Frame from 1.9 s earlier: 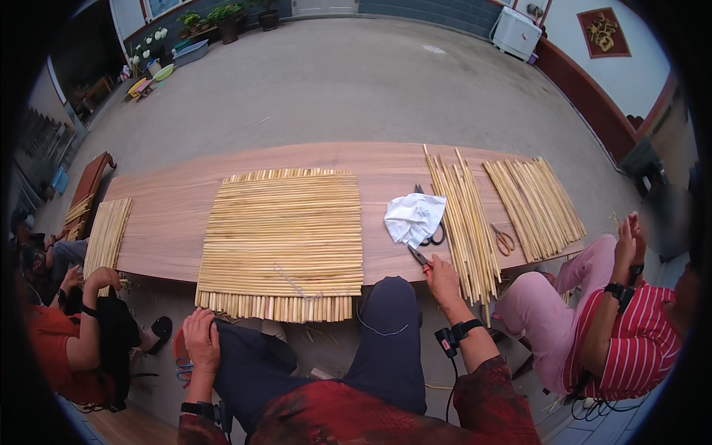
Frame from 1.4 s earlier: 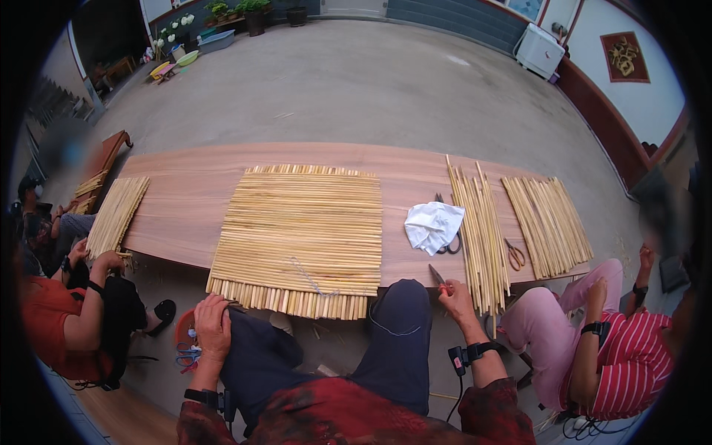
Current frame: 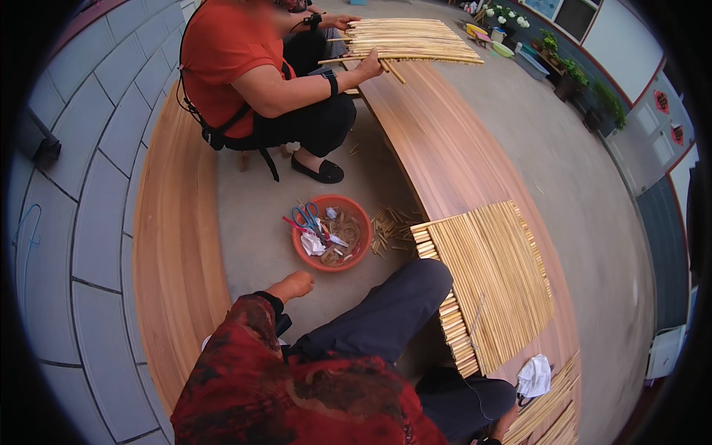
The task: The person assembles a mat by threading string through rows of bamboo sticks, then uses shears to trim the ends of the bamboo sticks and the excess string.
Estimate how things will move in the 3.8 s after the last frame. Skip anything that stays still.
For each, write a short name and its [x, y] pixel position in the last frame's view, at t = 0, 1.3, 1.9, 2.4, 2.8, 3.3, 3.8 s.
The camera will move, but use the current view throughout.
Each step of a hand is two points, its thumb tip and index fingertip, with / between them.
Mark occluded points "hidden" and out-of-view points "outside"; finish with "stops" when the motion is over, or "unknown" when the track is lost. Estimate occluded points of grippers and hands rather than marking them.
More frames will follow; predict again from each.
red-handled pliers: hidden hidden [504, 403] [498, 396] [517, 399] [506, 342] [407, 309]
left hand: [310, 287]/[309, 287] [321, 299]/[320, 298] [314, 273]/[314, 274] [402, 213]/[410, 211] [469, 314]/[473, 313] [508, 329]/[510, 340] [421, 297]/[420, 304]
right hand: [506, 400]/[507, 396] [506, 399]/[513, 391] [499, 417]/[506, 417] [486, 408]/[498, 406] [510, 404]/[513, 400] [498, 374]/[514, 359] [499, 401]/[503, 398]

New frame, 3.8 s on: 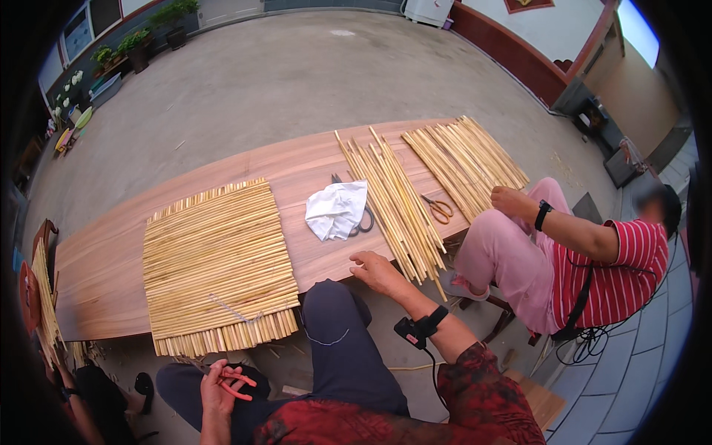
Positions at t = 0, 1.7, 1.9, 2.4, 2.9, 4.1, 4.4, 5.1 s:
red-handled pliers: [226, 377] [229, 373] [228, 376] [225, 375] [225, 371] [234, 361] [224, 354] [219, 351]
white cloth: [336, 210] [334, 209] [329, 216] [361, 213] [353, 249] [351, 232] [349, 223] [225, 351]
large black shears: [357, 218] [357, 218] [357, 218] [357, 218] [357, 218] [346, 216] [319, 231] [176, 357]
left hand: [214, 363]/[222, 362] [212, 362]/[218, 360] [212, 362]/[219, 362] [207, 363]/[215, 362] [212, 358]/[217, 357] [217, 345]/[222, 354] [208, 338]/[220, 347] [217, 337]/[232, 337]
right hand: [349, 270]/[350, 259] [342, 232]/[341, 230] [342, 228]/[338, 221] [364, 185]/[359, 182] [362, 239]/[367, 232] [367, 235]/[370, 225] [352, 233]/[351, 231] [237, 328]/[220, 318]

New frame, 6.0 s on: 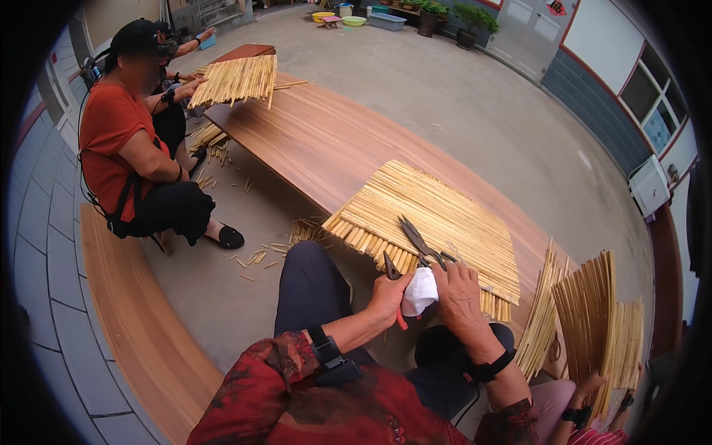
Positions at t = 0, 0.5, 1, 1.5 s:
red-handled pliers: [395, 283] [388, 294] [354, 261] hidden
large black shears: [423, 246] [433, 257] [448, 263] [448, 261]
left hand: [410, 268]/[417, 282] [404, 295]/[407, 287] [399, 285]/[425, 267] [393, 264]/[409, 247]
right hand: [440, 286]/[438, 263] [450, 282]/[446, 265] [455, 283]/[453, 269] [446, 279]/[445, 272]

